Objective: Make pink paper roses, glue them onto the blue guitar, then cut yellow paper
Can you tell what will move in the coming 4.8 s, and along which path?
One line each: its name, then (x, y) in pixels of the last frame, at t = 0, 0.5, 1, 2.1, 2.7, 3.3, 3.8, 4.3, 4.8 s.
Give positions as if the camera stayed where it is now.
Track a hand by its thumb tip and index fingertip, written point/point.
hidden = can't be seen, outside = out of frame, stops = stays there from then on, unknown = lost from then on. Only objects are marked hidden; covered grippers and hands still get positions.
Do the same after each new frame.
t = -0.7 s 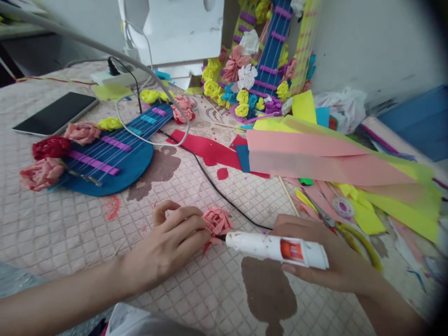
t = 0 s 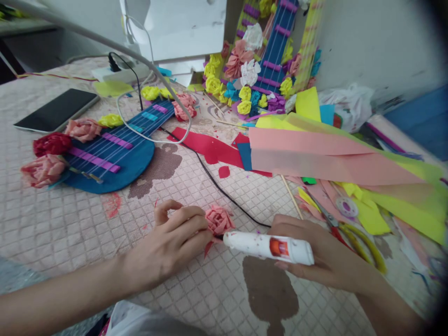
white hot glue gun: (269, 247) (271, 245) (288, 211) (249, 131) (253, 131) stops
pink paper rose: (218, 223) (219, 223) (219, 218) (221, 214) stops
left hand: (202, 238)/(212, 238) (207, 237)/(213, 239) (210, 230)/(213, 233) (212, 229)/(211, 230) (215, 228)/(212, 230) (216, 222)/(218, 196) stops
right hand: (275, 261)/(283, 256) (276, 260)/(284, 255) (285, 226)/(285, 222) (259, 151)/(264, 136) (233, 227)/(229, 200) (231, 223)/(226, 205) stops

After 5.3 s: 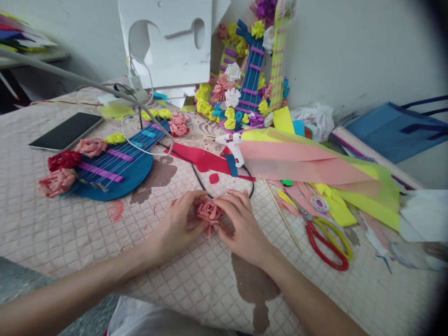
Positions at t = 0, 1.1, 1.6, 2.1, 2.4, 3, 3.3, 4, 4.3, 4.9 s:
right hand: (220, 223)/(211, 205) (220, 220)/(212, 203) (221, 221)/(213, 202) (220, 222)/(212, 203) (220, 221)/(211, 204) (223, 219)/(216, 202) (229, 215)/(222, 197) (220, 222)/(211, 207) (226, 216)/(221, 202) (248, 201)/(242, 192)

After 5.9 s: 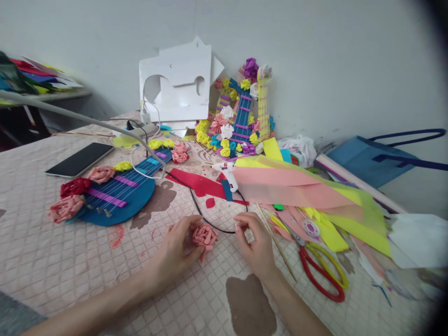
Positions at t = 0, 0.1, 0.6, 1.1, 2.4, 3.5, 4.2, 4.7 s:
thin wooden stick: (277, 243) (277, 243) (277, 243) (277, 243) (266, 217) (222, 233) (224, 232) (221, 235)
right hand: (241, 227)/(236, 221) (240, 228)/(234, 223) (237, 230)/(230, 227) (233, 234)/(227, 229) (272, 216)/(269, 219) (228, 239)/(223, 238) (230, 237)/(225, 236) (226, 241)/(224, 242)

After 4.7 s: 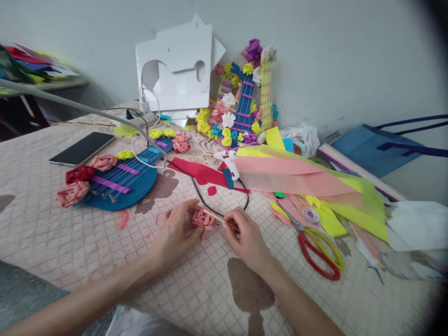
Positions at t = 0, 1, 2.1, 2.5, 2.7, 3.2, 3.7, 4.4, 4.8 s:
thin wooden stick: (223, 219) (224, 219) (225, 218) (223, 218) (223, 219) (223, 219) (227, 229) (211, 244) (210, 245)
right hand: (228, 224)/(226, 226) (229, 223)/(226, 224) (230, 223)/(227, 223) (229, 225)/(225, 223) (228, 225)/(224, 223) (228, 225)/(225, 224) (226, 231)/(223, 231) (207, 242)/(205, 244) (211, 242)/(206, 246)

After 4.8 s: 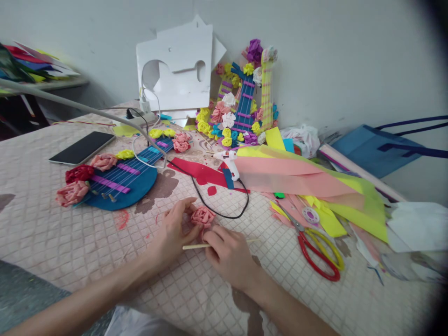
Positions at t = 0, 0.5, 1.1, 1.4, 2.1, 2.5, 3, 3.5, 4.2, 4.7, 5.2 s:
thin wooden stick: (210, 245) (210, 244) (213, 240) (213, 240) (214, 241) (220, 233) (217, 239) (217, 238) (215, 240) stops
left hand: (198, 223)/(196, 203) (198, 223)/(195, 202) (197, 223)/(196, 203) (198, 223)/(197, 202) (198, 223)/(196, 202) (199, 222)/(196, 201) (197, 225)/(198, 206) (188, 233)/(196, 215) (200, 240)/(207, 235) (198, 242)/(204, 239) (198, 243)/(207, 241)
right hand: (211, 242)/(205, 246) (211, 242)/(204, 245) (212, 239)/(205, 241) (213, 240)/(204, 242) (215, 241)/(206, 242) (214, 236)/(212, 230) (217, 242)/(214, 243) (217, 240)/(215, 242) (214, 240)/(212, 241) stops

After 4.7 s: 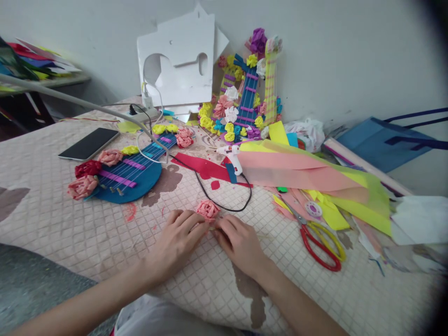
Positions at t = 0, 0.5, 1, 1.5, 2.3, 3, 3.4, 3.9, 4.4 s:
thin wooden stick: (218, 231) (216, 231) (215, 231) (211, 229) (216, 229) (218, 229) (223, 220) (230, 209) (233, 209)
left hand: (203, 233)/(208, 231) (203, 234)/(211, 232) (201, 232)/(208, 230) (199, 232)/(208, 228) (201, 231)/(207, 230) (203, 230)/(211, 230) (205, 227)/(208, 226) stops

